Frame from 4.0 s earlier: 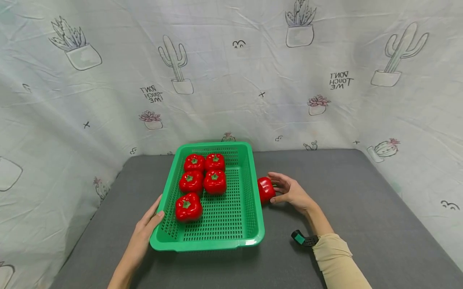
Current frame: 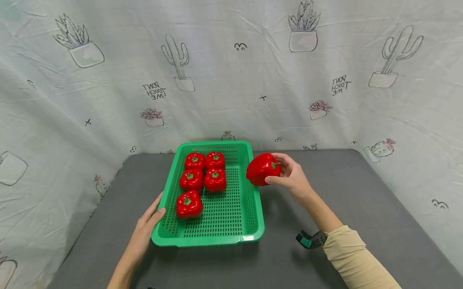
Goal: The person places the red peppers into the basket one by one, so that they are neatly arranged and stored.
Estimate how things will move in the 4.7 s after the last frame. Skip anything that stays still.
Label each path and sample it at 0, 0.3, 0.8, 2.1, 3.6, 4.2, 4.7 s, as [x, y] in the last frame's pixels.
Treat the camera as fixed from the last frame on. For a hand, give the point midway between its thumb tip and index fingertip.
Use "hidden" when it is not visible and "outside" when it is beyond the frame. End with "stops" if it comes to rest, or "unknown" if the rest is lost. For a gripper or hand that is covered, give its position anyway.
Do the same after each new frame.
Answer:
red bell pepper: [263, 170] [241, 179] [220, 198] [218, 202] [215, 200] stops
right hand: [267, 167] [241, 177] [218, 197] [215, 202] stops

